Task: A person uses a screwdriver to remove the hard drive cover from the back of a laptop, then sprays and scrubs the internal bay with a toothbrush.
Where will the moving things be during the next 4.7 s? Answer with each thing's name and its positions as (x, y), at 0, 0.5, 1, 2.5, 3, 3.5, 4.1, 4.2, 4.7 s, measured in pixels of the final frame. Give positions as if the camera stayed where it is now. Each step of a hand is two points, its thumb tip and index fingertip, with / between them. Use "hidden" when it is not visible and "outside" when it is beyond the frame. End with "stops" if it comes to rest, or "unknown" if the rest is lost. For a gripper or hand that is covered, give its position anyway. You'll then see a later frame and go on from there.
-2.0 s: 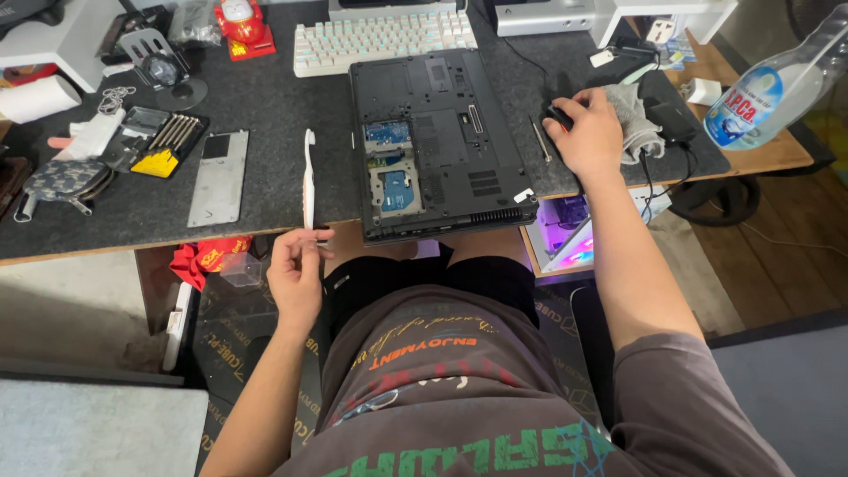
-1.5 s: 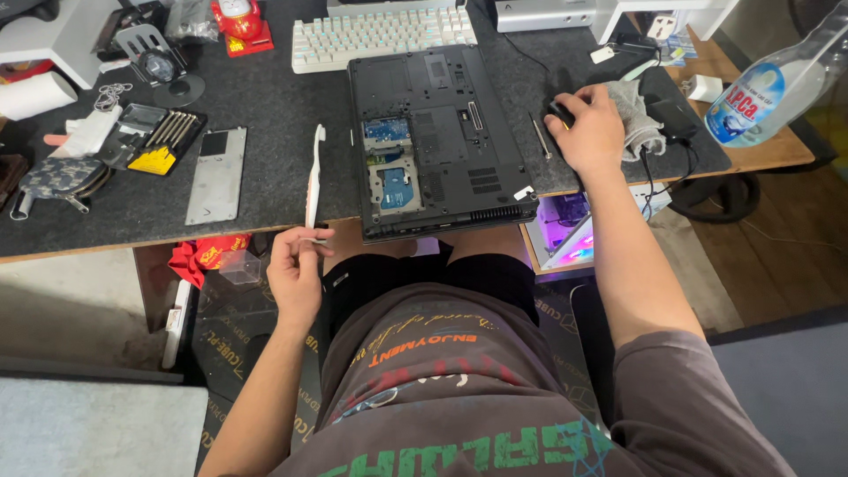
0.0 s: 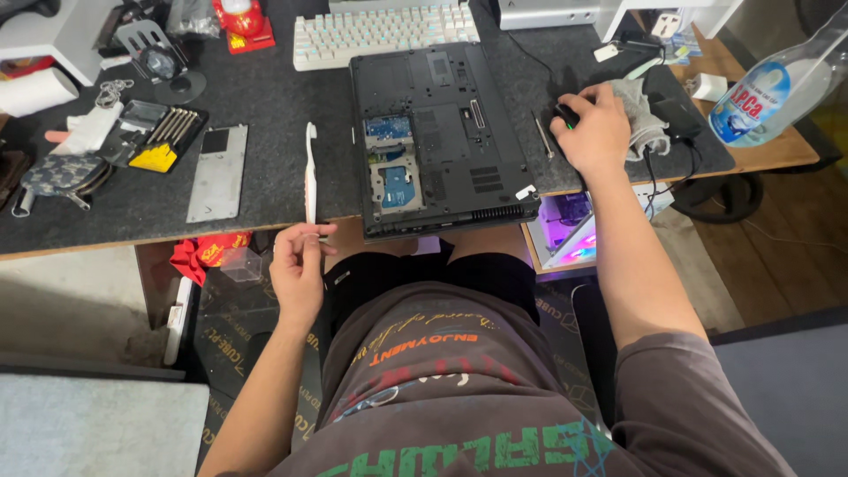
white and pink toothbrush: (310, 179) (309, 180) (306, 181) (523, 205) (495, 212) (492, 254) (459, 215) (457, 208) (439, 185)
left hand: (314, 244)/(319, 240) (314, 247)/(319, 240) (318, 244)/(322, 239) (369, 257)/(380, 271) (388, 226)/(404, 237) (388, 262)/(402, 255) (386, 271)/(370, 239) (395, 276)/(377, 240) (400, 277)/(386, 246)
right hand: (560, 123)/(561, 105) (560, 124)/(561, 106) (559, 125)/(565, 103) (515, 280)/(520, 208) (527, 247)/(499, 208) (500, 267)/(489, 257) (468, 230)/(461, 218) (463, 219)/(458, 208) (441, 214)/(438, 188)

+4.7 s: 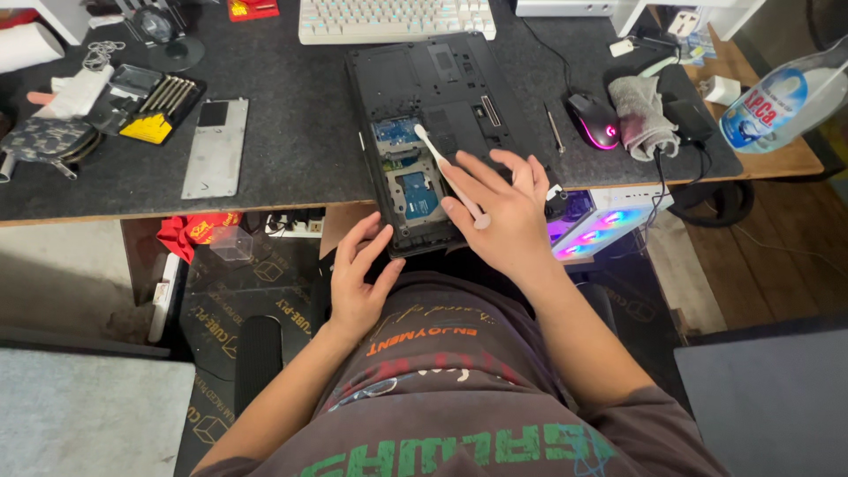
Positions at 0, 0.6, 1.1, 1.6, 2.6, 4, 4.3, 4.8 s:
white and pink toothbrush: (449, 175) (456, 148) (430, 153) (429, 127) (449, 136) (446, 152) (445, 160) (407, 162)
right hand: (449, 205)/(448, 178) (457, 180)/(461, 145) (448, 174)/(438, 156) (436, 140)/(430, 140) (462, 150)/(451, 139) (456, 174)/(448, 166) (445, 182)/(443, 176) (422, 184)/(412, 174)

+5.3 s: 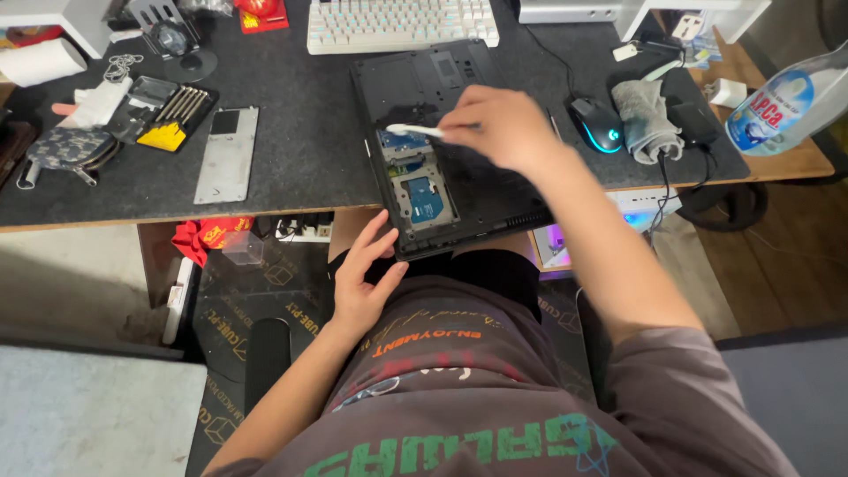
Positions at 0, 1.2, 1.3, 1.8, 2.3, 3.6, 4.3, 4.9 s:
white and pink toothbrush: (441, 134) (441, 121) (438, 130) (437, 136) (462, 130) (454, 136) (462, 128) (470, 137)
left hand: (406, 270)/(399, 239) (415, 271)/(410, 237) (411, 274)/(407, 240) (405, 277)/(390, 233) (401, 276)/(381, 229) stops
right hand: (447, 139)/(446, 138) (451, 123)/(449, 127) (445, 129)/(445, 135) (446, 134)/(449, 135) (461, 130)/(467, 132) (464, 136)/(465, 139) (465, 126)/(469, 128) (474, 140)/(476, 139)

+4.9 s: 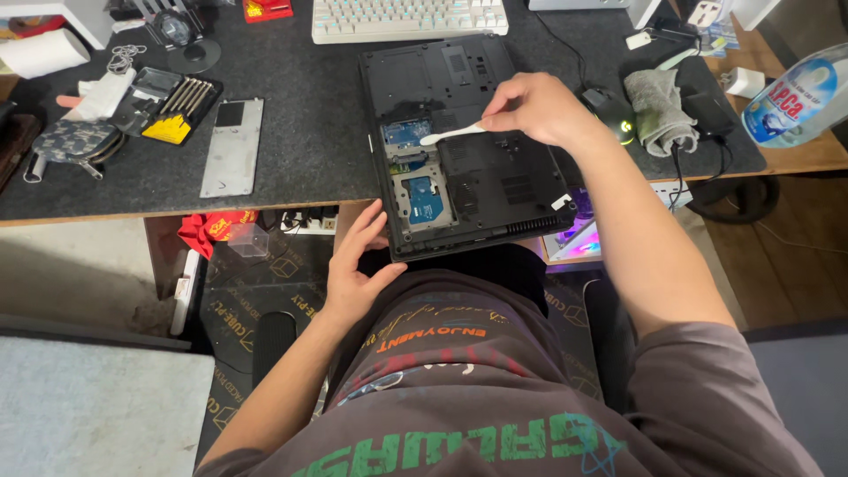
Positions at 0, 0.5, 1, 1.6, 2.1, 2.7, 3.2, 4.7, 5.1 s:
white and pink toothbrush: (477, 127) (469, 121) (458, 123) (443, 156) (417, 168) (425, 174) (477, 160) (537, 195) (557, 145)
black laptop: (461, 139) (463, 139) (462, 141) (463, 142) (462, 142) (463, 140) (463, 141) (465, 152) (435, 143)
left hand: (405, 271)/(386, 223) (406, 271)/(386, 223) (407, 271)/(386, 223) (410, 275)/(394, 226) (412, 274)/(400, 228) (412, 264)/(405, 227) (415, 256)/(407, 233) (381, 143)/(330, 130) (361, 208)/(309, 191)
right hand: (481, 131)/(483, 129) (475, 122)/(477, 123) (469, 122)/(471, 125) (452, 176)/(443, 175) (436, 198)/(419, 176) (442, 206)/(426, 188) (493, 212)/(475, 198) (542, 260)/(533, 211) (539, 205)/(544, 165)

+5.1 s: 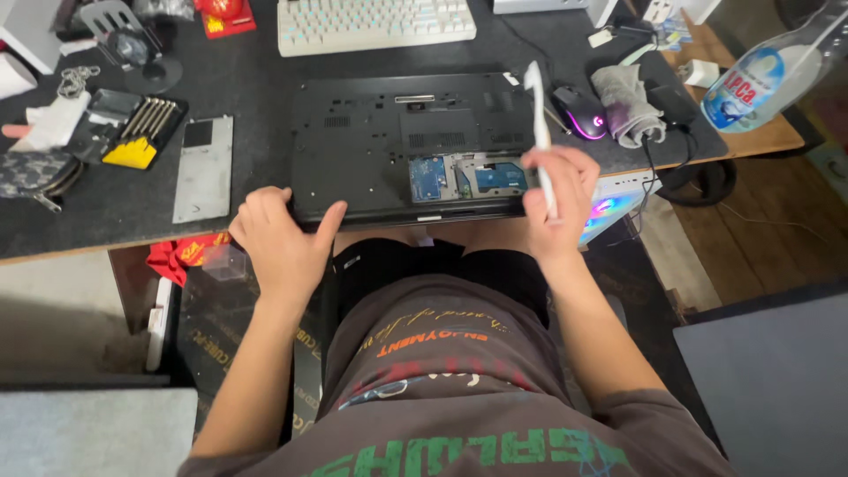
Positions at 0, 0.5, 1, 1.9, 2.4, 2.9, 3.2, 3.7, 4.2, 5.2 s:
white and pink toothbrush: (542, 140) (476, 213) (475, 208) (470, 216) (471, 210) (477, 209) (482, 214) (468, 233) (478, 207) (487, 209)
left hand: (348, 217)/(292, 204) (367, 231)/(341, 206) (373, 232)/(350, 210) unknown
right hand: (530, 200)/(529, 161) (470, 223)/(467, 203) (479, 219)/(470, 201) (473, 225)/(464, 206) (472, 224)/(464, 208) (473, 223)/(466, 205) (481, 229)/(473, 210) (475, 240)/(467, 221) (478, 223)/(470, 204) (489, 224)/(474, 204)

